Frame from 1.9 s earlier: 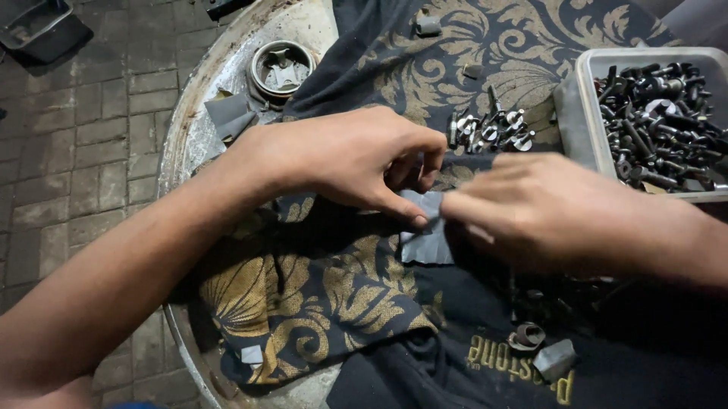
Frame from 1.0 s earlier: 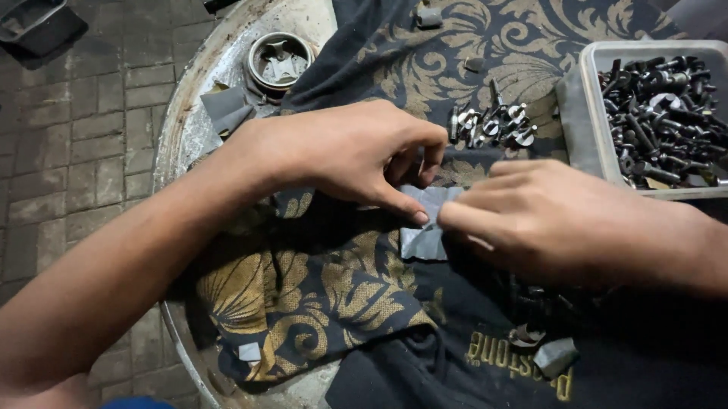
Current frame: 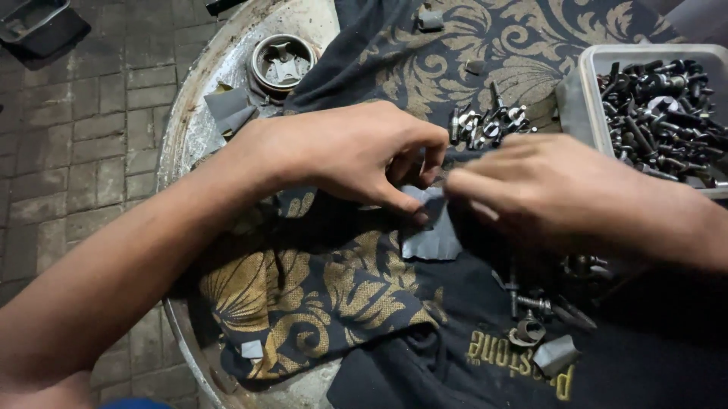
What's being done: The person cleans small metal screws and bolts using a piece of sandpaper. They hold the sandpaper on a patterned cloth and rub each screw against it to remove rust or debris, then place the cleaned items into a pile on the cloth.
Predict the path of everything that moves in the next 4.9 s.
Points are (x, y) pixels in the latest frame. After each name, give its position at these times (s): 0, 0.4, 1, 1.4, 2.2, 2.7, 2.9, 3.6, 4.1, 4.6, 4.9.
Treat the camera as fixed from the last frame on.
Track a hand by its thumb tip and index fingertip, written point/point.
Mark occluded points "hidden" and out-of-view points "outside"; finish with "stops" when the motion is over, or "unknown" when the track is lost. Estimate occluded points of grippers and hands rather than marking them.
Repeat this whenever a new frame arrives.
right hand: (472, 202)/(468, 198) (467, 216)/(467, 213) (471, 212)/(465, 208) (466, 237)/(467, 230) (467, 229)/(466, 221) (476, 206)/(458, 187) (474, 215)/(462, 204) (470, 210)/(458, 197) (476, 207)/(460, 193) (473, 229)/(460, 215) (473, 216)/(474, 206)

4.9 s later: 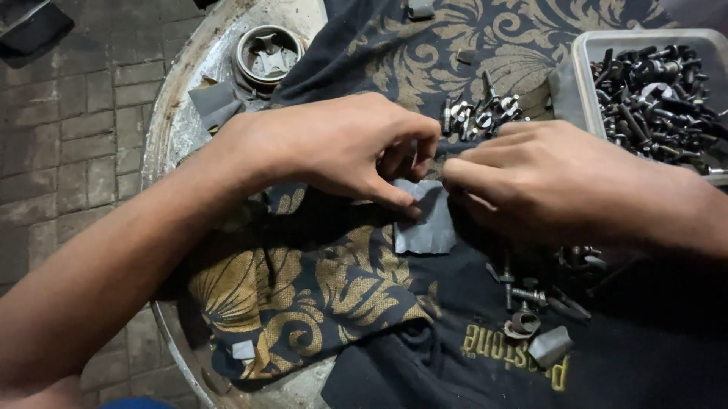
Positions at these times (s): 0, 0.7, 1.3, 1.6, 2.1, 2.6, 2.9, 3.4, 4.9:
small metal screw: hidden hidden hidden (488, 166) (533, 139) (502, 170) (533, 97) hidden hidden
left hand: (417, 218)/(417, 175) (417, 222)/(414, 174) (416, 223)/(415, 176) (466, 204)/(449, 159) (520, 178)/(485, 136) (486, 170)/(459, 154) (447, 163)/(428, 138) (436, 153)/(415, 132) (469, 138)/(420, 130)
right hand: (466, 210)/(468, 200) (454, 226)/(465, 222) (462, 230)/(454, 227) (504, 166)/(497, 182) (541, 141)/(507, 158) (513, 185)/(506, 180) (560, 93)/(543, 94) (545, 106)/(541, 83) (534, 132)/(545, 110)

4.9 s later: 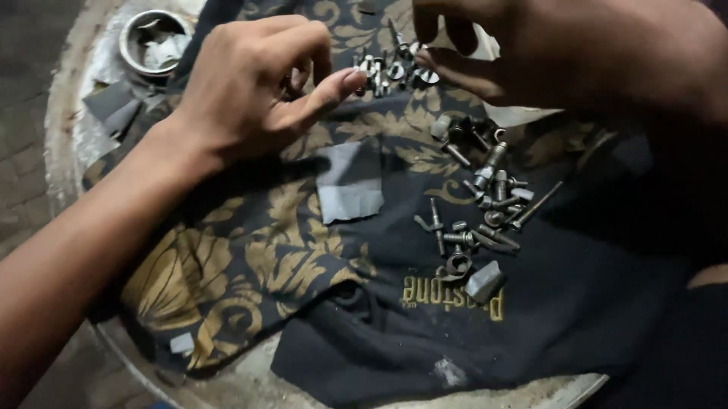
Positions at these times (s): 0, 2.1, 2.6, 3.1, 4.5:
left hand: (361, 79)/(310, 81) (43, 286)/(58, 268) unknown
right hand: (427, 60)/(431, 33) (423, 75)/(439, 57) (504, 128)/(519, 123) (554, 159)/(505, 176) (355, 157)/(349, 142)

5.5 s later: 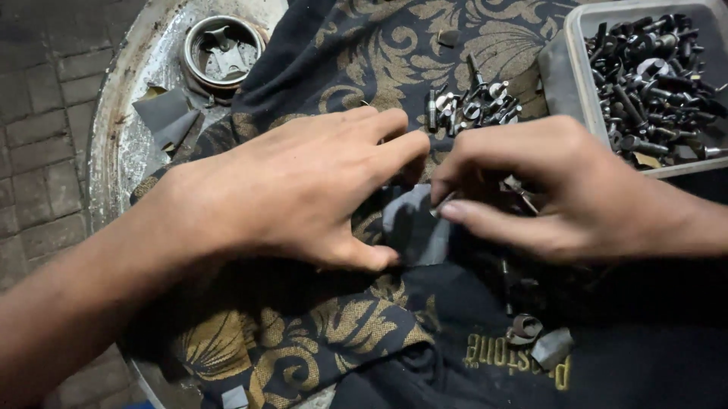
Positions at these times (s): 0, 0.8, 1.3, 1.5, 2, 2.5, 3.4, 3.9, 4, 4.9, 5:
small metal screw: (441, 206) hidden hidden hidden hidden (424, 185) stops
left hand: (391, 264)/(400, 174) (399, 269)/(410, 175) (405, 270)/(427, 175) (417, 253)/(420, 177) (410, 193)/(416, 169) stops
right hand: (446, 215)/(436, 197) (447, 225)/(453, 210) (441, 223)/(439, 205) (443, 226)/(438, 197) (443, 216)/(448, 197) (446, 216)/(439, 193) stops

